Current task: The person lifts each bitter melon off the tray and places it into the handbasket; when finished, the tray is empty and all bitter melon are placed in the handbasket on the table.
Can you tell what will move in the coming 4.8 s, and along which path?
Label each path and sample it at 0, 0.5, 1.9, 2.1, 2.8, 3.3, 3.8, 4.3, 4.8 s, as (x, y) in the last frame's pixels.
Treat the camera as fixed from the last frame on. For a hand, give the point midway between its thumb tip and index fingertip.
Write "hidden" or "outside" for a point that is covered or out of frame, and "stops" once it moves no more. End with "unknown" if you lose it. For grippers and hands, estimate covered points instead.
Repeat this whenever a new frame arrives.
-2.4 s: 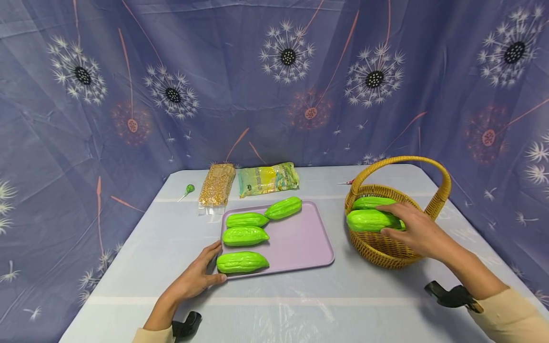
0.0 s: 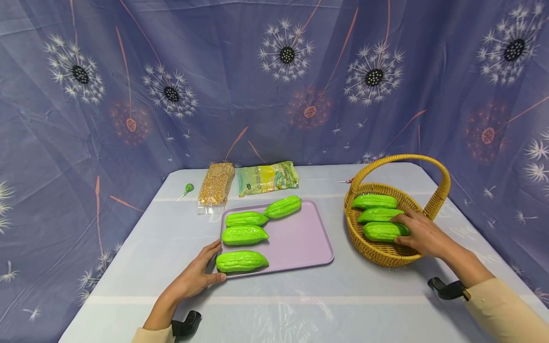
right hand: (396, 233) (396, 233) (373, 225) (363, 225) (323, 225) (305, 219) (295, 214) (289, 210) (284, 207)

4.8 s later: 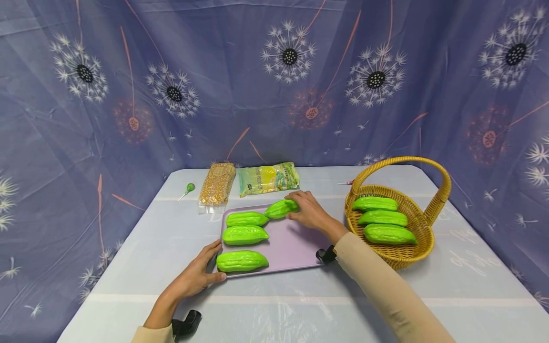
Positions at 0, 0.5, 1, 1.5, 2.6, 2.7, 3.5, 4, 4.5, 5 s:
green bitter melon: (282, 209) (281, 208) (281, 208) (281, 208) (284, 212) (284, 214) (285, 218) (286, 215) (293, 214) (305, 216)
right hand: (285, 207) (283, 208) (283, 210) (284, 210) (289, 213) (290, 213) (290, 222) (291, 216) (298, 215) (313, 217)

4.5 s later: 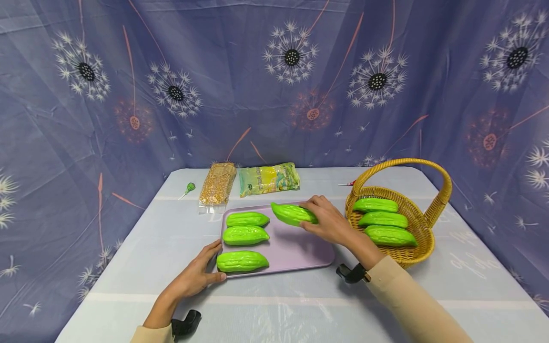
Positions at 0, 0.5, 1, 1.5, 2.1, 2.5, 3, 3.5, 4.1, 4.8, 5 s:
green bitter melon: (294, 214) (306, 216) (332, 217) (367, 225) (386, 236) (389, 242) (390, 248) stops
right hand: (299, 216) (314, 218) (342, 218) (377, 227) (396, 240) (399, 243) (397, 249) stops

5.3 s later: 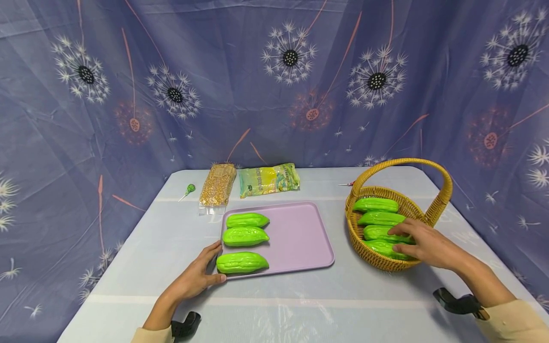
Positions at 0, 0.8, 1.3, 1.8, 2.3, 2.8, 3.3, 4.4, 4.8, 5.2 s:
green bitter melon: (242, 263) (242, 263) (242, 263) (242, 263) (242, 263) (242, 263) (241, 262) (249, 259) (264, 250) (286, 242)
right hand: (393, 244) (361, 234) (329, 240) (301, 245) (275, 255) (254, 260) (246, 261) (254, 259) (271, 252) (292, 245)

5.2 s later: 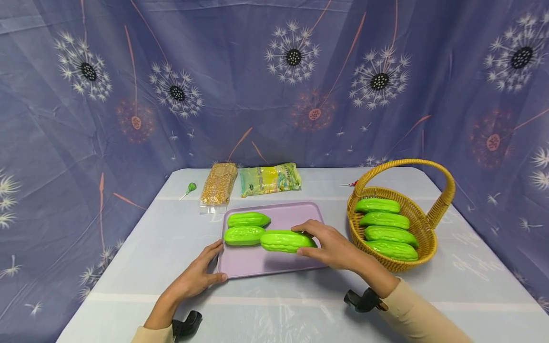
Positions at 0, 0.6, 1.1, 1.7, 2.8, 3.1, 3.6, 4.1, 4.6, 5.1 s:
green bitter melon: (288, 242) (323, 233) (357, 231) (383, 222) (380, 211) (377, 208) (375, 209) (369, 214) (364, 217) (362, 219)
right hand: (295, 245) (332, 237) (366, 235) (394, 229) (386, 214) (384, 212) (381, 213) (376, 220) (369, 227) (368, 229)

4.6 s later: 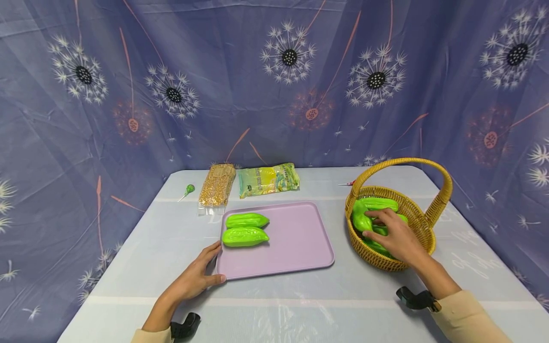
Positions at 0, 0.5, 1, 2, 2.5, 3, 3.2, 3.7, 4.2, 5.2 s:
right hand: (367, 226) (366, 228) (366, 227) (355, 227) (329, 232) (307, 236) (298, 237) (282, 237) (265, 239) (245, 233)

